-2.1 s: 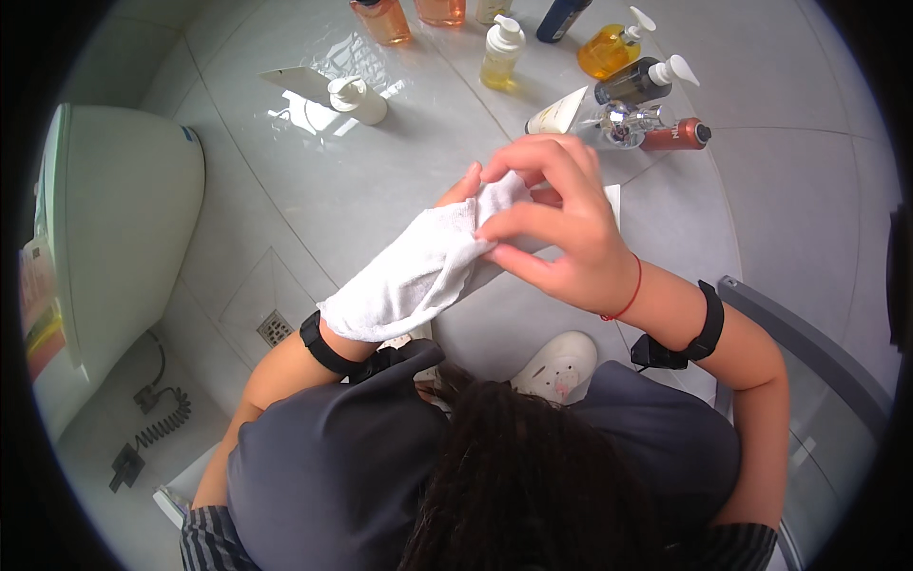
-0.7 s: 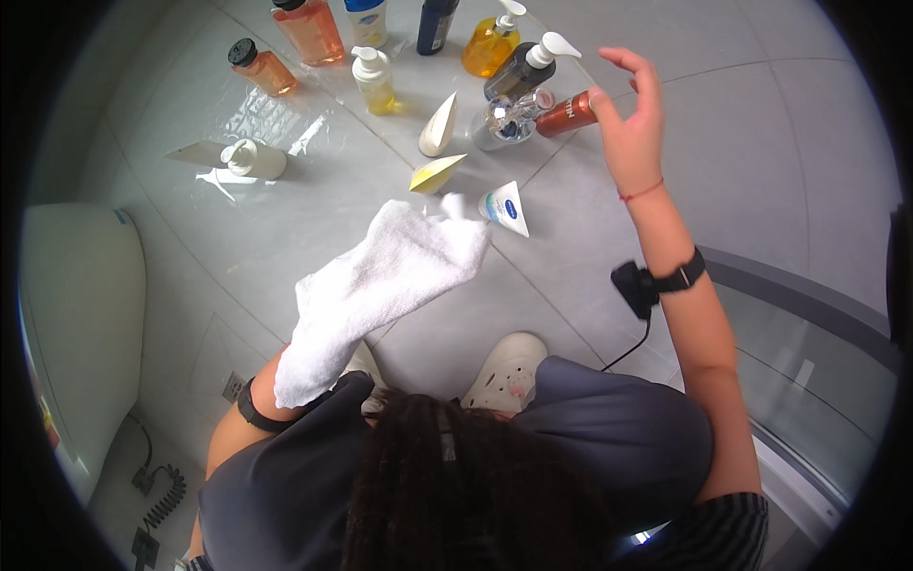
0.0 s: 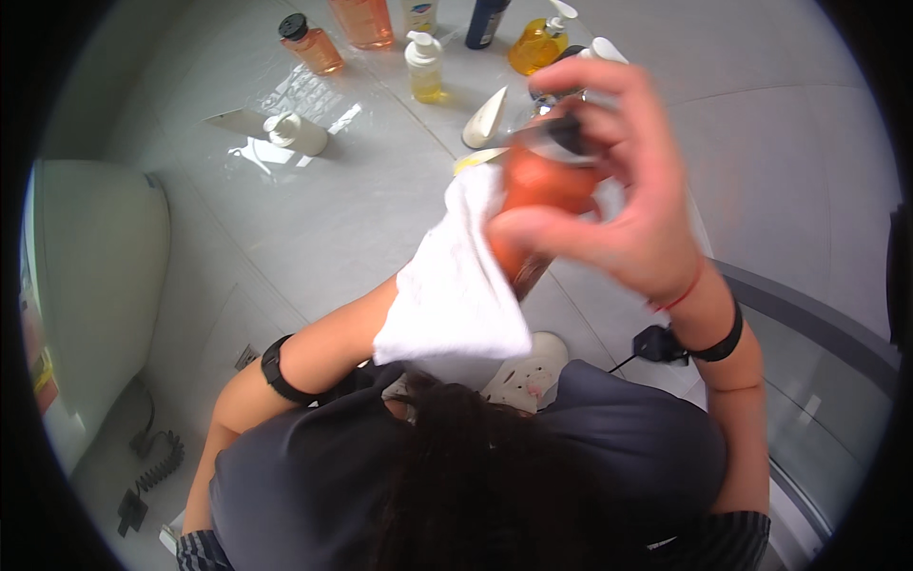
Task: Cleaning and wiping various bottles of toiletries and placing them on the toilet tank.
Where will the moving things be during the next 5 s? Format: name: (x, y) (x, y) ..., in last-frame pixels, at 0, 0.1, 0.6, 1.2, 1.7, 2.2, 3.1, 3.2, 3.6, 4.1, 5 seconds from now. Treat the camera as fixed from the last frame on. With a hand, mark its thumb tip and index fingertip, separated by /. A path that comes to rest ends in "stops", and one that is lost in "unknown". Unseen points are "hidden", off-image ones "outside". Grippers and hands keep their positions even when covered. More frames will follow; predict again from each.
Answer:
white cloth: (454, 285) (441, 316) (363, 255) (341, 207) (343, 290) (306, 227) (375, 314) (424, 310) (394, 246) (410, 237) hidden
orange spray can: (542, 200) (456, 216) (431, 193) (466, 240) (380, 229) (403, 230) (338, 204) (407, 180) (464, 202) (447, 257) hidden
left hand: (507, 278)/(522, 242) (525, 293)/(517, 205) (424, 206)/(418, 139) (362, 176)/(385, 122) (409, 280)/(408, 164) (331, 161)/(351, 168) (400, 267)/(436, 205) (477, 306)/(497, 242) (461, 253)/(444, 175) (448, 280)/(430, 205) unknown
right hand: (522, 233)/(545, 69) (461, 264)/(468, 97) (461, 319)/(438, 238) (507, 325)/(488, 221) (459, 319)/(435, 268) (459, 273)/(461, 226) (501, 340)/(399, 245) (532, 326)/(440, 274) (456, 272)/(438, 191) (439, 293)/(443, 207) (439, 339)/(417, 309)

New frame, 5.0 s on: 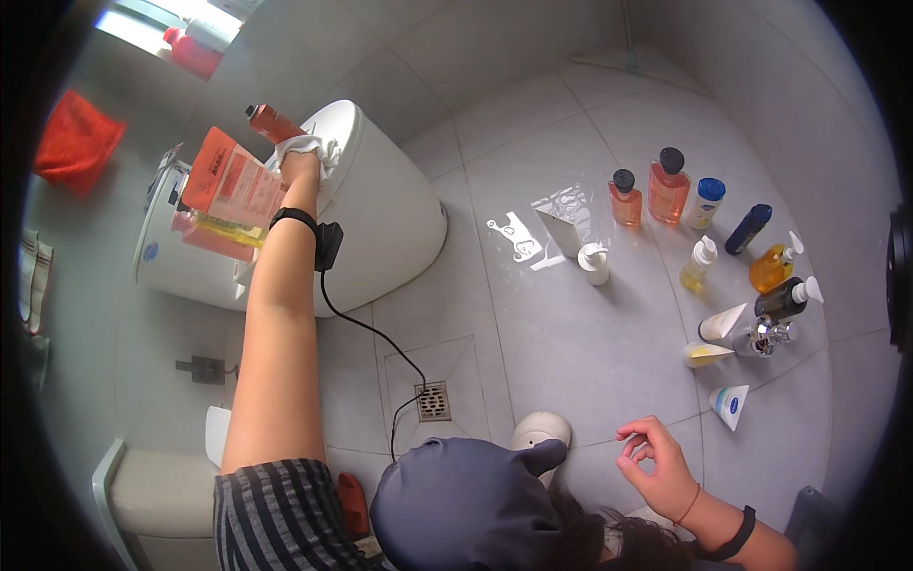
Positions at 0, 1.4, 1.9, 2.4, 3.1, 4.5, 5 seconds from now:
white cloth: (307, 153) (497, 266) (648, 378) (662, 396) (616, 460) (645, 420) (622, 395)
orange spray can: (275, 127) (349, 133) stops
dark bottle with white pump: (782, 300) (782, 300) (782, 300) (782, 300) (782, 300) (782, 300) (836, 319)
left hand: (315, 137)/(301, 142) (520, 248)/(516, 199) (669, 363)/(684, 319) (658, 439)/(694, 357) (639, 460)/(648, 470) (662, 419)/(683, 429) (643, 383)/(672, 363)
right hand: (622, 460)/(623, 433) (643, 450)/(650, 416) (692, 426)/(695, 403) (690, 389)/(706, 346) (617, 492)/(616, 483) (802, 288)/(805, 264) (869, 307)/(875, 290)

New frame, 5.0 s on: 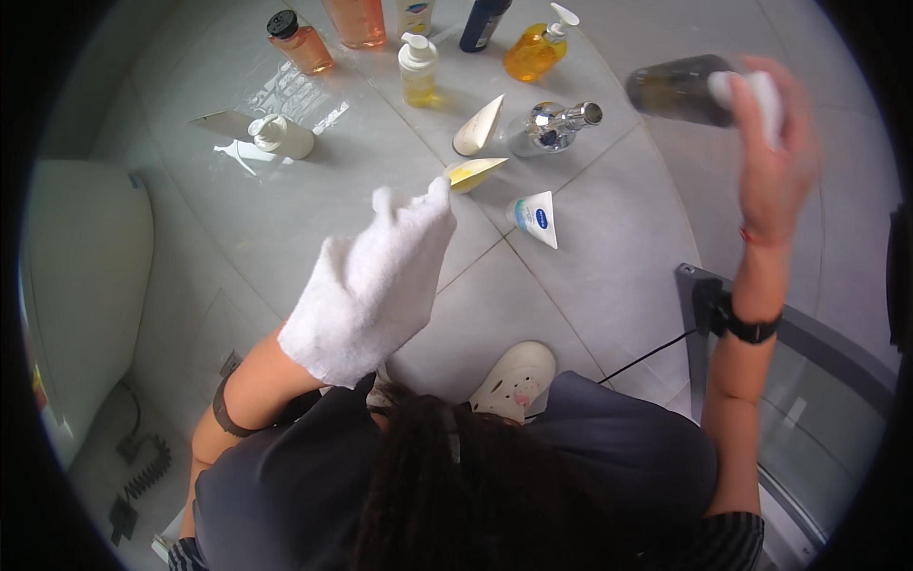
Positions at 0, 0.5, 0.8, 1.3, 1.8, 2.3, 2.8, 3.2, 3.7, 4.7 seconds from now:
white cloth: (374, 285) (410, 301) (353, 284) (295, 344) (313, 249) (247, 236) (251, 207) (326, 279) (182, 219) (408, 316)
dark bottle with white pump: (685, 91) (448, 232) (353, 190) (378, 241) (431, 262) (397, 265) (419, 246) (322, 219) (301, 279) (482, 250)
left hand: (394, 255)/(423, 210) (506, 297)/(493, 192) (420, 238)/(404, 150) (392, 399)/(370, 117) (368, 259)/(333, 181) (241, 198)/(253, 158) (272, 192)/(285, 137) (322, 246)/(338, 173) (121, 221)/(230, 97) (461, 351)/(476, 300)
right hand: (743, 81)/(748, 62) (483, 239)/(461, 60) (464, 317)/(452, 213) (514, 248)/(440, 255) (473, 302)/(497, 216) (513, 243)/(455, 274) (536, 215)/(479, 258) (454, 213)/(394, 283) (463, 211)/(380, 311) (493, 321)/(515, 164)

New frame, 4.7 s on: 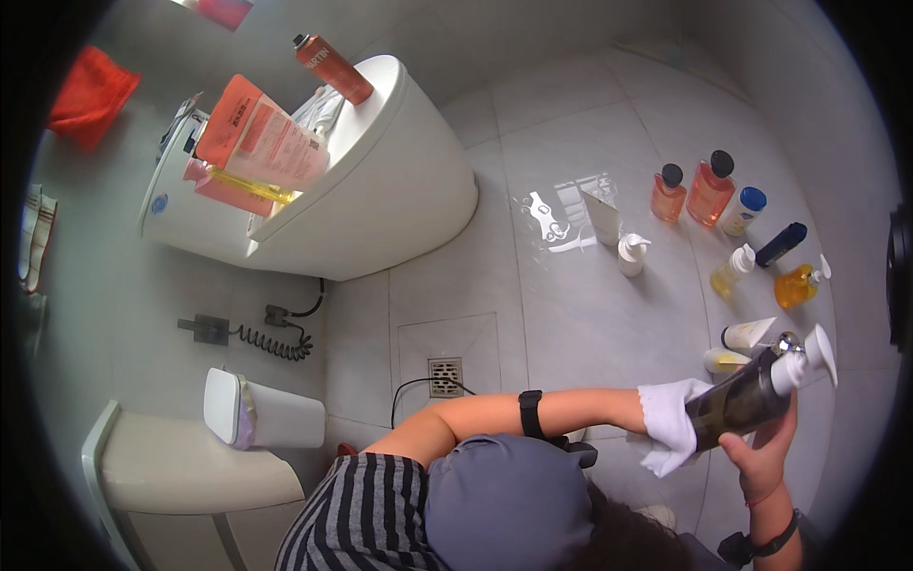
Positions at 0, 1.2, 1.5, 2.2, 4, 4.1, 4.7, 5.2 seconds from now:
white cloth: (671, 421) (342, 124) (350, 129) (573, 272) (666, 278) (671, 279) (663, 400) (658, 391)
dark bottle with white pump: (742, 400) (316, 91) (330, 100) stops
large white squeeze tube: (601, 217) (601, 217) (601, 217) (601, 217) (680, 343) (683, 340) (747, 383) (719, 390)
left hand: (688, 456)/(709, 433) (353, 104)/(341, 110) (343, 105)/(340, 109) (585, 287)/(588, 215) (672, 280)/(687, 249) (670, 283)/(686, 256) (685, 435)/(706, 406) (677, 423)/(682, 400)
right hand: (720, 443)/(767, 365) (622, 471)/(625, 422) (619, 476)/(620, 434) (664, 441)/(662, 415) (663, 422)/(663, 395) (665, 419)/(665, 390) (725, 409)/(744, 347) (697, 420)/(724, 365)

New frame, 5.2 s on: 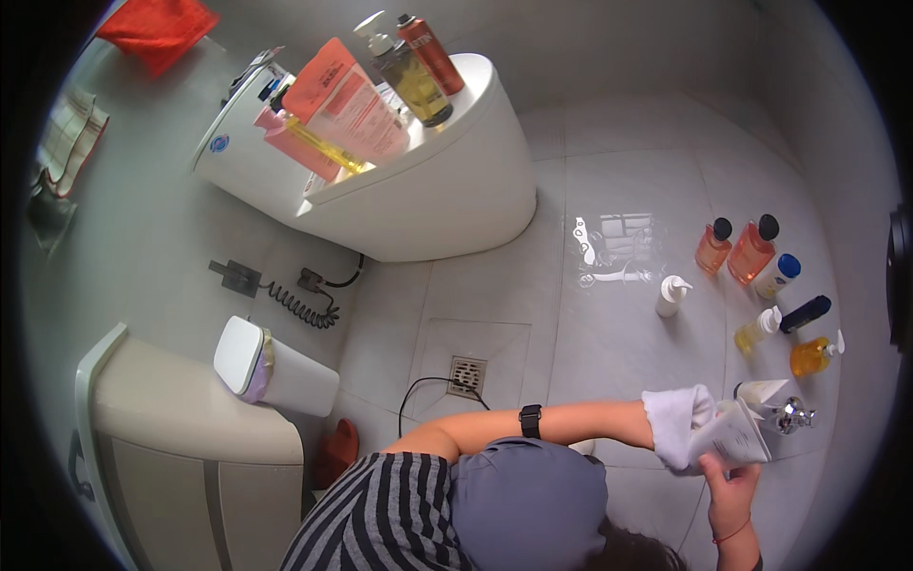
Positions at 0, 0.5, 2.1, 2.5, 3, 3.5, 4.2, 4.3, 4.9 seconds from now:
white cloth: (676, 424) (513, 329) (357, 277) (558, 339) (705, 391) (721, 397) (706, 381) (703, 370) (718, 375)
large white squeeze tube: (730, 434) (501, 279) hidden hidden hidden hidden hidden hidden hidden
chrome pump bottle: (787, 415) (787, 415) (787, 415) (787, 415) (799, 423) (783, 439) (779, 449) (787, 456) (729, 428)
left hand: (687, 457)/(696, 437) (488, 295)/(500, 288) (375, 257)/(380, 253) (555, 370)/(595, 340) (678, 434)/(720, 382) (724, 456)/(753, 412) (715, 430)/(739, 384) (714, 420)/(738, 375) (720, 318)/(739, 319)
right hand: (706, 458)/(739, 411) (661, 457)/(696, 395) (646, 481)/(660, 455) (741, 438)/(755, 411) (802, 419)/(815, 402) (798, 445)/(800, 432) (772, 470)/(784, 436) (775, 484)/(788, 444) (754, 457)/(708, 436)

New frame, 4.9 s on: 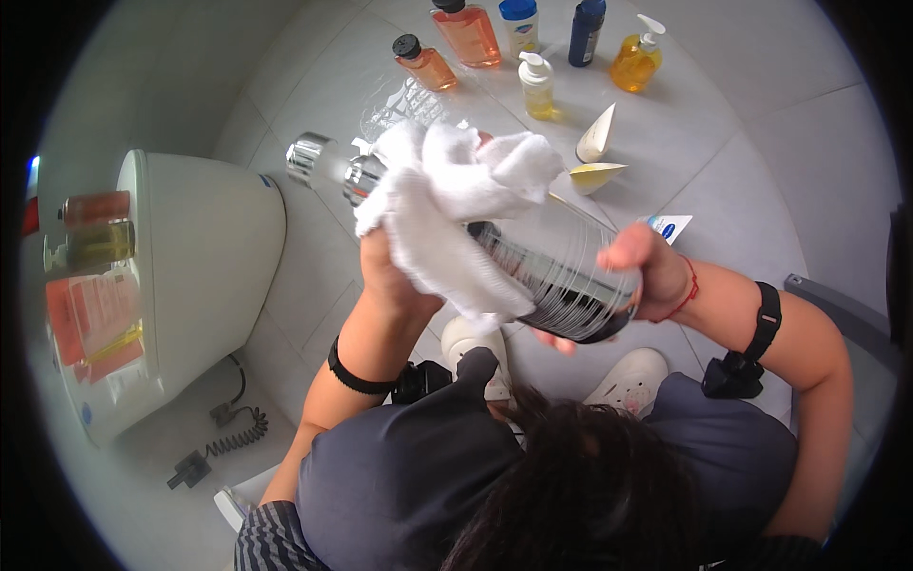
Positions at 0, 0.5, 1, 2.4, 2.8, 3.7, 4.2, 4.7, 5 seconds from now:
white cloth: (449, 207) (520, 247) (546, 322) (545, 315) (527, 258) (404, 273) (180, 382) (144, 398) (158, 365)
chrome pump bottle: (521, 254) (471, 151) (488, 198) (608, 254) (573, 193) (345, 305) (158, 381) (131, 389) (137, 370)
left hand: (364, 165)/(422, 127) (550, 249)/(545, 205) (562, 331)/(595, 262) (586, 350)/(600, 254) (613, 279)/(597, 190) (484, 274)/(421, 217) (160, 360)/(152, 373) (121, 373)/(133, 385) (133, 347)/(149, 353)
right hand: (609, 249)/(520, 272) (554, 265)/(557, 117) (592, 133)/(517, 180) (592, 142)/(539, 126) (544, 191)/(537, 138) (460, 296)/(431, 181) (521, 378)/(489, 337) (540, 383)/(539, 369) (539, 369)/(540, 360)

